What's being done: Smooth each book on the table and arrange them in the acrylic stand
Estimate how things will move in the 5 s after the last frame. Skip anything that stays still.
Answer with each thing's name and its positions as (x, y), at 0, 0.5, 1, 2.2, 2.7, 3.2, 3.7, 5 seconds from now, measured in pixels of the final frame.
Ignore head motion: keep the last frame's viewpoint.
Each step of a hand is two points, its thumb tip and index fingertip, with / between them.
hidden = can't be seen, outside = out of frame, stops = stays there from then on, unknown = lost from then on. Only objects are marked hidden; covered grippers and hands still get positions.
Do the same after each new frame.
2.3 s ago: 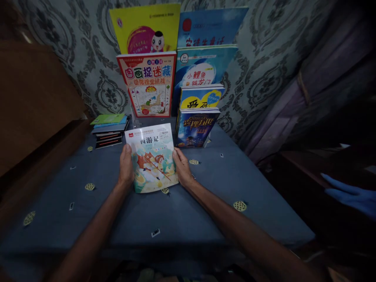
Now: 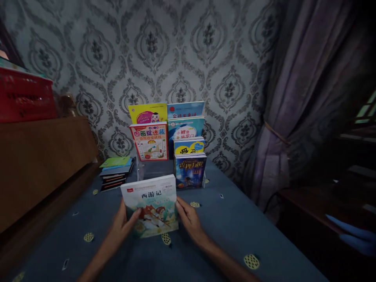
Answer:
Journey to the West illustrated book: (152, 207) (151, 199) (147, 131) (149, 136) (150, 136) (151, 138) (151, 141) (152, 141)
left hand: (140, 208)/(136, 192) (139, 201)/(136, 184) (138, 136)/(127, 124) (140, 141)/(134, 131) (140, 142)/(134, 134) (141, 138)/(137, 131) (142, 140)/(135, 130) (136, 134)/(132, 121)
right hand: (175, 202)/(165, 195) (173, 194)/(164, 190) (166, 132)/(160, 131) (164, 135)/(161, 132) (164, 135)/(161, 135) (167, 128)/(165, 115) (169, 131)/(161, 121) (168, 134)/(163, 131)

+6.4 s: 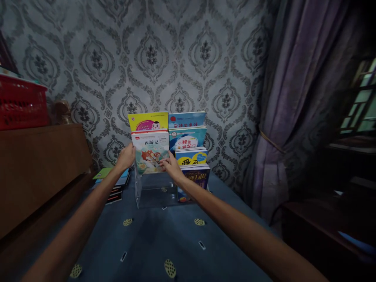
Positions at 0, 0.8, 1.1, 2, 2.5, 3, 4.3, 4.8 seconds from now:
left hand: (135, 147)/(137, 148) (135, 148)/(137, 149) (135, 148)/(137, 149) (126, 185)/(126, 179) (117, 205)/(116, 202) (117, 204)/(118, 201) (125, 176)/(121, 176) (122, 181)/(117, 181)
right hand: (162, 161)/(163, 149) (163, 165)/(166, 152) (162, 166)/(165, 153) (162, 195)/(162, 180) (158, 171)/(165, 157) (151, 194)/(146, 186) (147, 225)/(139, 226) (146, 225)/(139, 225)

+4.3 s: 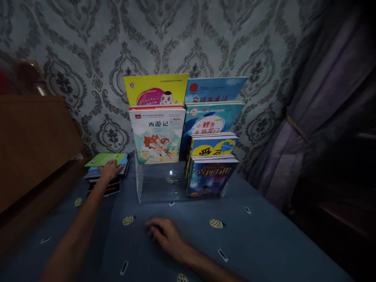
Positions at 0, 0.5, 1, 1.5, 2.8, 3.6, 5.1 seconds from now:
thin lime green book: (106, 160) (103, 163) (106, 164) (97, 189) outside outside hidden
left hand: (122, 165)/(117, 164) (118, 170)/(113, 170) (120, 169)/(117, 166) (104, 202)/(112, 189) (110, 232)/(107, 215) (132, 257)/(139, 224) outside
right hand: (152, 229)/(142, 229) (151, 228)/(141, 228) (153, 229)/(141, 227) (149, 229)/(142, 228) (150, 239)/(140, 241) (146, 280)/(140, 248) (170, 258)/(159, 244)

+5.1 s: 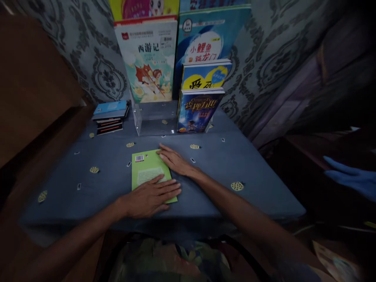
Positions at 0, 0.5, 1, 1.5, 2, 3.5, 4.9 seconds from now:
thin lime green book: (152, 176) (151, 158) (154, 170) stops
left hand: (170, 208)/(184, 191) (168, 180)/(181, 177) (146, 157)/(148, 145) (143, 168)/(145, 152) (146, 190)/(147, 164) (148, 199)/(148, 173) (141, 155)/(143, 150)
right hand: (159, 155)/(153, 153) (159, 154)/(154, 153) (158, 157)/(154, 151) (157, 163)/(154, 153) (156, 173)/(154, 160) (151, 159)/(155, 145) (149, 172)/(148, 158)

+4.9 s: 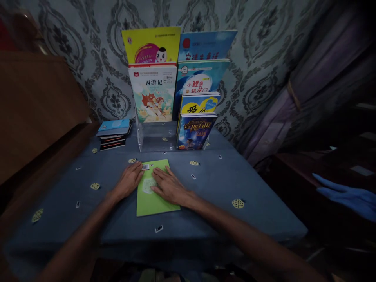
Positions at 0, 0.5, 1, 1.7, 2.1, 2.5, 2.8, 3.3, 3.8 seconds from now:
left hand: (143, 171)/(145, 166) (147, 171)/(149, 165) (150, 170)/(152, 164) (165, 169)/(168, 162) (167, 170)/(170, 163) (169, 177)/(173, 170) (170, 185)/(176, 177) (172, 212)/(180, 199) (173, 230)/(177, 208)
right hand: (151, 188)/(150, 174) (149, 178)/(147, 166) (156, 174)/(155, 164) (166, 175)/(163, 163) (168, 182)/(164, 169) (171, 189)/(166, 176) (173, 199)/(167, 183) (182, 226)/(172, 205) (185, 229)/(173, 210)

